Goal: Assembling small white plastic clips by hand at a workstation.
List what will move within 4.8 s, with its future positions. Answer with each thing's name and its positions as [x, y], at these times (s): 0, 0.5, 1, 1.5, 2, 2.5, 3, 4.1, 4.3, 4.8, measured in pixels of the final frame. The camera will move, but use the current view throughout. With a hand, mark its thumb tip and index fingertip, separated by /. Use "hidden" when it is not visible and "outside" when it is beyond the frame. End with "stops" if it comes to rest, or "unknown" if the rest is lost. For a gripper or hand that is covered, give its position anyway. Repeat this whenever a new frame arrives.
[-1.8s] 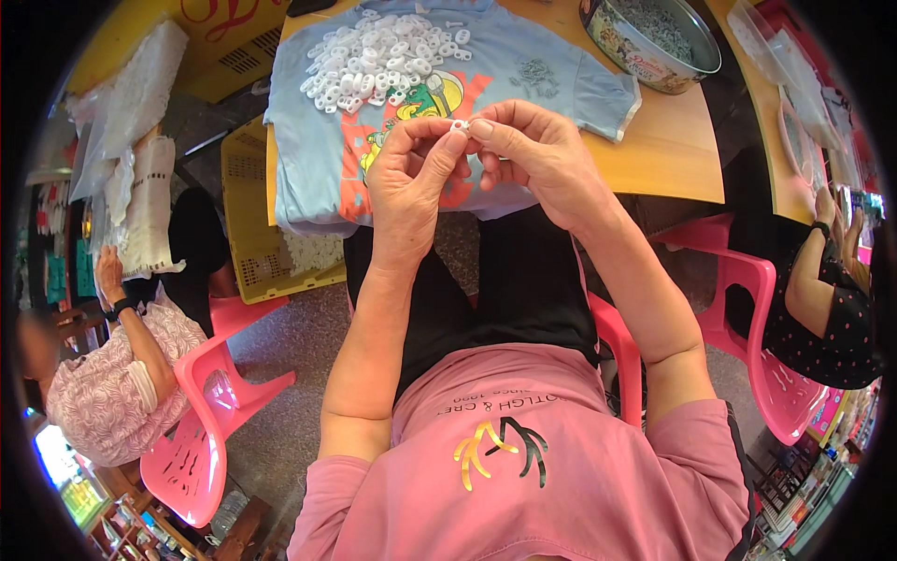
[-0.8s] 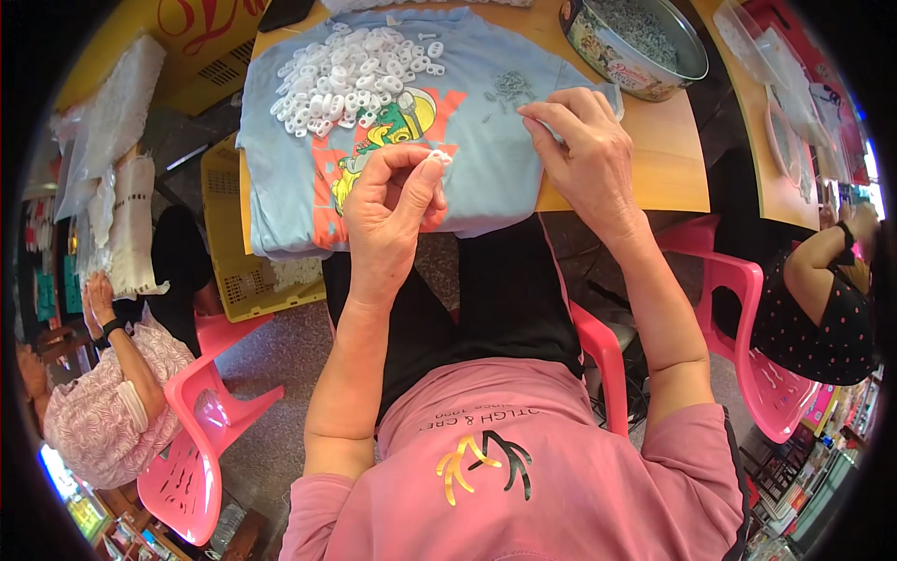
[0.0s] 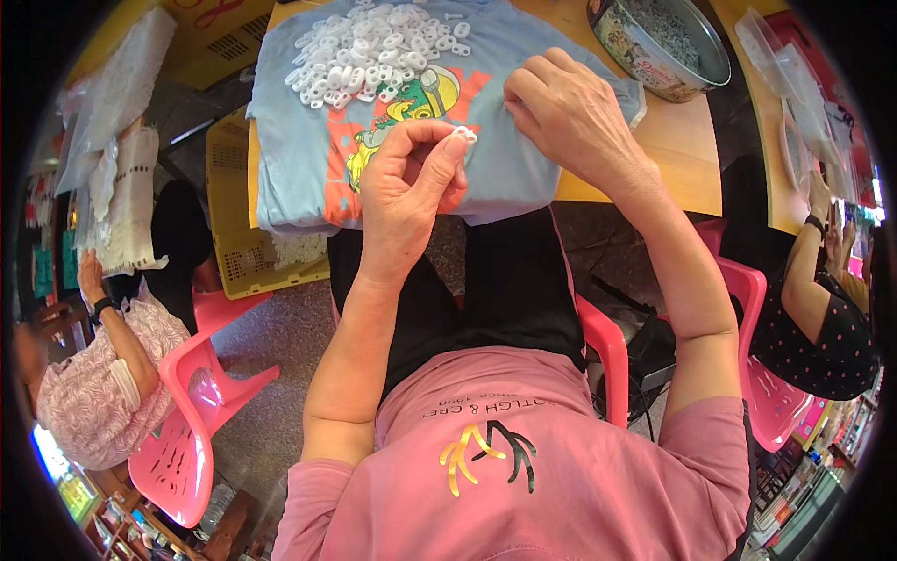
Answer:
white plastic clip half: [464, 135] [466, 131] [466, 130] [462, 128] [465, 125] [472, 136] hidden [481, 141] [465, 131] [466, 135]
small metal spring: hidden [477, 128] [476, 131] [470, 125] [470, 124] [481, 134] [484, 142] [487, 143] [478, 131] [478, 129]
right hand: [520, 100]/[526, 93] [497, 109]/[485, 106] [485, 122]/[479, 120] [479, 128]/[479, 121] [482, 122]/[478, 118] [498, 128]/[503, 117] [495, 144]/[508, 135] [500, 143]/[512, 140] [475, 83]/[475, 83] [438, 68]/[435, 53]

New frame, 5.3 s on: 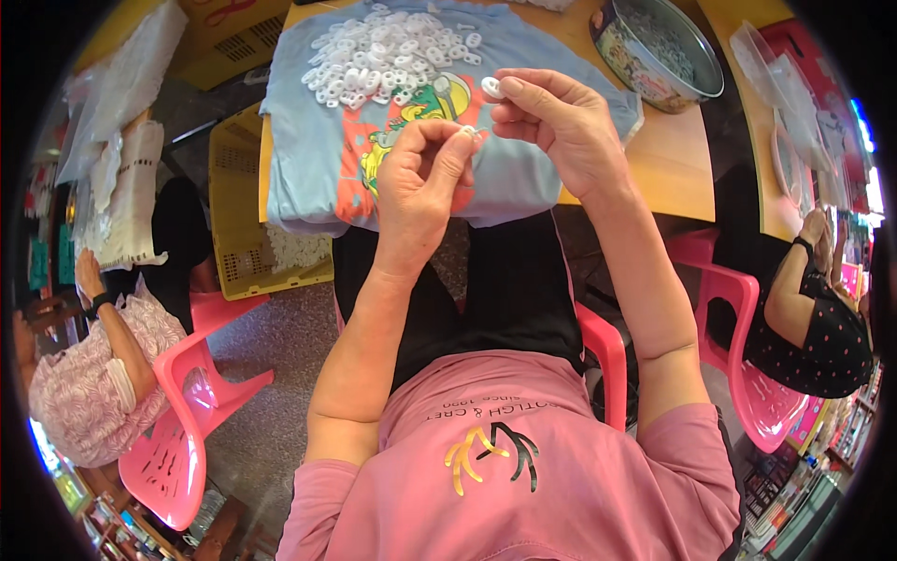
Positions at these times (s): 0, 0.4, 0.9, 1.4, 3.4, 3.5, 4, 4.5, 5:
white plastic clip half: [469, 132] [466, 129] [466, 127] [470, 128] [467, 132] [468, 132] [464, 128] [457, 149] [449, 166]
white plastic clip half: [492, 87] [487, 110] [497, 114] [485, 113] [482, 117] [481, 119] [473, 117] [461, 135] [449, 152]
left hand: [466, 137]/[467, 138] [462, 137]/[464, 137] [465, 135]/[461, 137] [468, 136]/[464, 137] [468, 134]/[464, 141] [468, 135]/[464, 141] [468, 135]/[460, 128] [464, 153]/[464, 99] [453, 177]/[470, 104]
right hand: [514, 80]/[498, 77] [513, 104]/[497, 102] [508, 110]/[485, 104] [499, 104]/[492, 97] [499, 117]/[494, 107] [495, 119]/[491, 110] [493, 123]/[485, 108] [486, 130]/[459, 122] [476, 149]/[448, 142]

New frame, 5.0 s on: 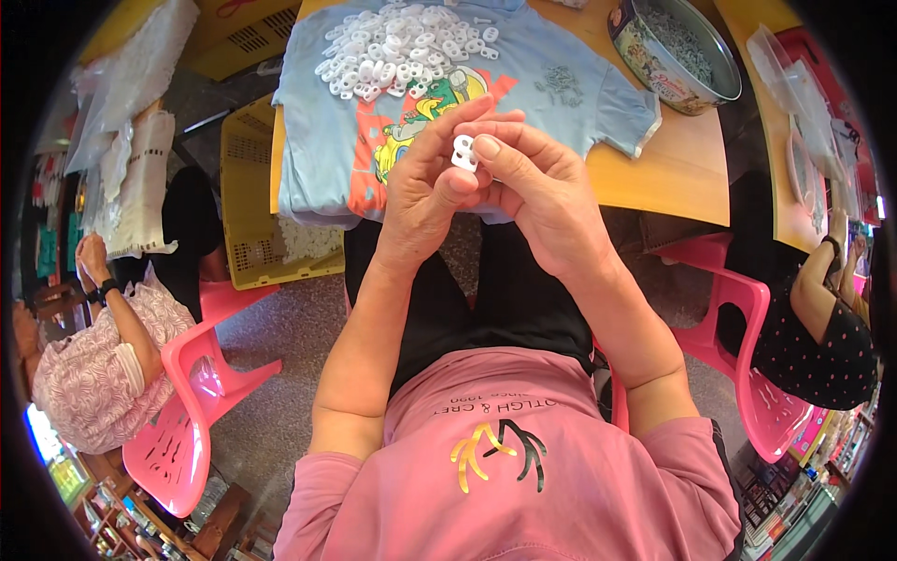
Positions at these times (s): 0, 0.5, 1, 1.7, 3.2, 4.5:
white plastic clip half: hidden hidden hidden hidden [484, 113] [484, 135]
left hand: [468, 171]/[485, 98] [487, 173]/[492, 125] [494, 168]/[490, 110] [516, 162]/[525, 139] [474, 129]/[471, 115] [474, 137]/[480, 132]
right hand: [492, 144]/[463, 136] [492, 154]/[467, 149] [489, 147]/[470, 144] [452, 21]/[450, 11] [499, 114]/[484, 103] [559, 114]/[559, 104]

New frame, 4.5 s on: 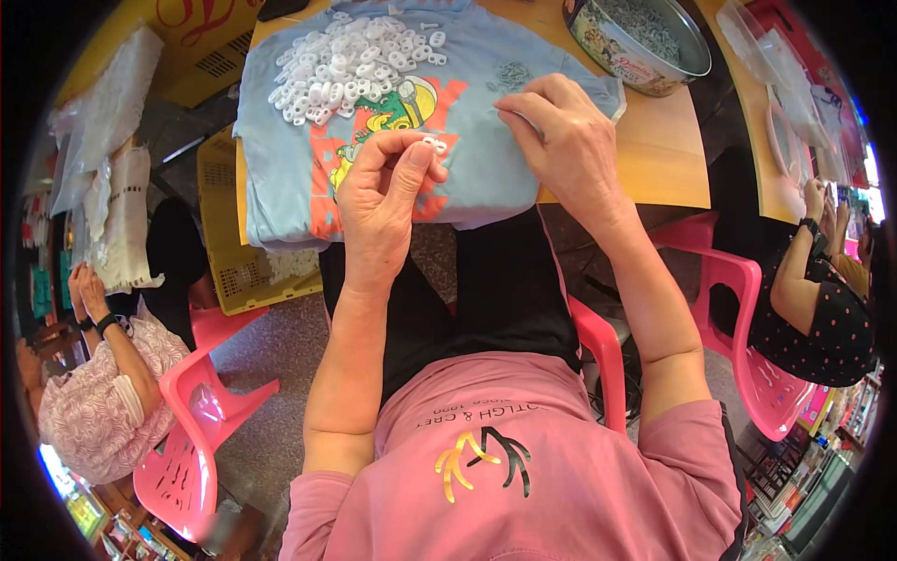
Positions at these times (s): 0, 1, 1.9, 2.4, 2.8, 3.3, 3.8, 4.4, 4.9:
white plastic clip half: [435, 144] [446, 145] [447, 141] [450, 142] [445, 145] [449, 143] [473, 140] stops
small metal spring: hidden hidden [481, 105] [474, 92] [492, 109] [500, 89] [489, 96] [494, 104] [523, 88]
left hand: [423, 149]/[429, 143] [433, 152]/[438, 148] [433, 146]/[437, 145] [433, 146]/[438, 147] [434, 148]/[437, 148] [440, 147]/[439, 145] [450, 130]/[441, 130] [489, 113]/[480, 120] [484, 105]/[472, 101]
right hand: [514, 112]/[513, 102] [520, 102]/[516, 91] [492, 100]/[489, 113] [495, 85]/[479, 94] [500, 104]/[508, 105] [510, 90]/[513, 93] [503, 89]/[495, 101] [508, 95]/[501, 103] [534, 92]/[530, 93]

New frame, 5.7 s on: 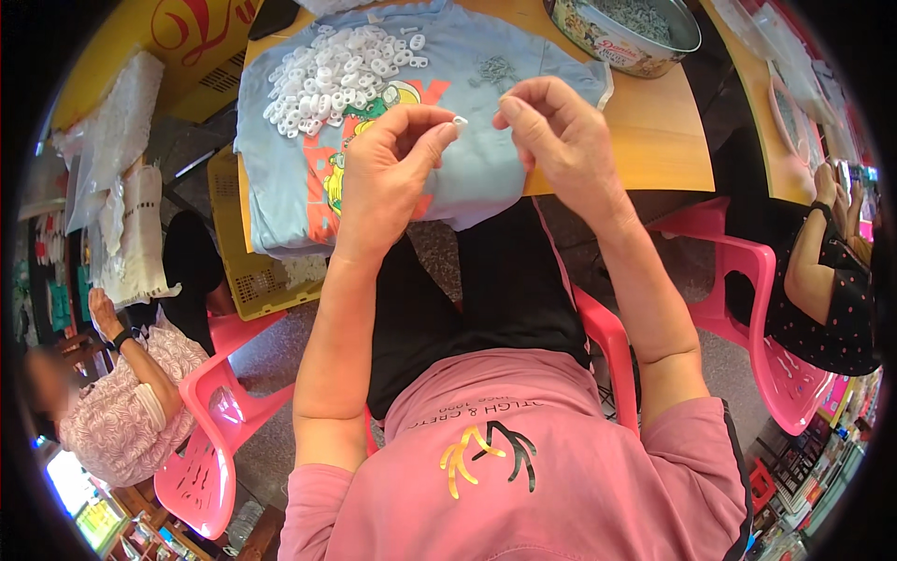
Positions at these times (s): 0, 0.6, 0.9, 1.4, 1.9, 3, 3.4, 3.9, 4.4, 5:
white plastic clip half: [458, 122] [463, 131] [475, 135] [463, 118] [450, 101] [434, 111] [434, 110] [431, 112] [432, 114] [450, 134]
small metal spring: [500, 101] hidden hidden hidden hidden [438, 109] [438, 107] [434, 113] [438, 120] [448, 141]
left hand: [453, 134]/[450, 128] [449, 144]/[445, 135] [447, 151]/[450, 138] [466, 143]/[468, 114] [437, 127]/[429, 108] [422, 126]/[421, 120] [421, 124]/[420, 125] [426, 125]/[421, 130] [419, 126]/[422, 128] [438, 144]/[431, 148]
right hand: [510, 103]/[506, 105] [471, 98]/[474, 97] [461, 91]/[460, 101] [476, 75]/[466, 79] [459, 92]/[462, 87] [453, 103]/[450, 102] [450, 101]/[448, 103] [443, 106]/[439, 107] [456, 113]/[444, 109] [462, 139]/[470, 127]

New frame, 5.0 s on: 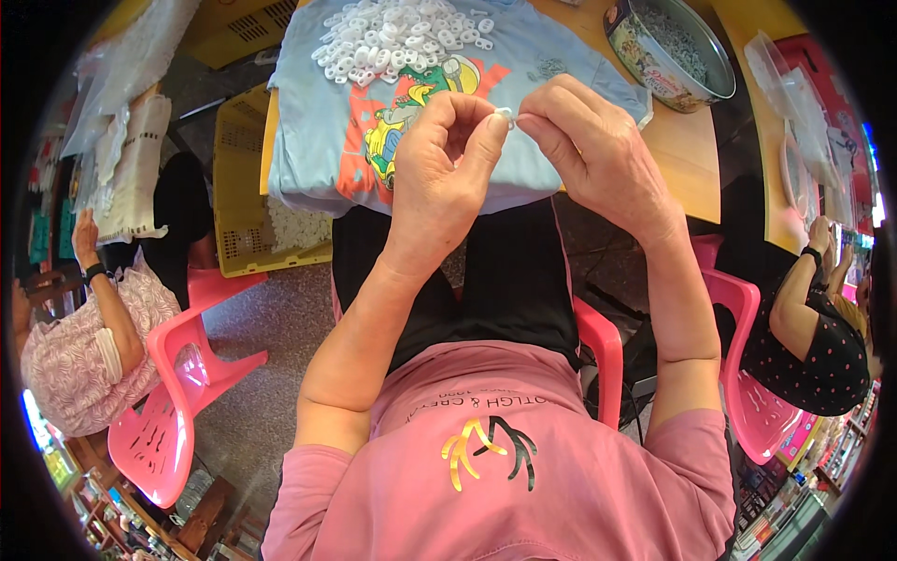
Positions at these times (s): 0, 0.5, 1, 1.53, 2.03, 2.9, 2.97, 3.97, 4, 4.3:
white plastic clip half: [505, 116] [514, 120] [505, 121] [521, 137] [512, 135] [493, 116] [490, 115] [487, 109] stops
white plastic clip half: [485, 25] [485, 25] [485, 25] [485, 25] [485, 25] [499, 24] [503, 25] [514, 102] stops
small metal spring: [514, 119] [521, 123] [520, 124] [532, 140] [518, 137] [507, 116] [503, 116] [498, 114] stops
left hand: [505, 119]/[494, 122] [517, 127]/[509, 127] [505, 123]/[499, 126] [519, 145]/[510, 145] [511, 141]/[506, 143] [494, 119]/[490, 123] [491, 118]/[488, 121] [483, 116]/[483, 113] stops
right hand: [528, 121]/[538, 112] [531, 126]/[537, 125] [537, 124]/[543, 120] [547, 140]/[556, 141] [529, 142]/[540, 144] [502, 31]/[503, 16] [504, 34]/[505, 18] [535, 97]/[515, 92] [533, 99]/[513, 93] [525, 105]/[510, 95]

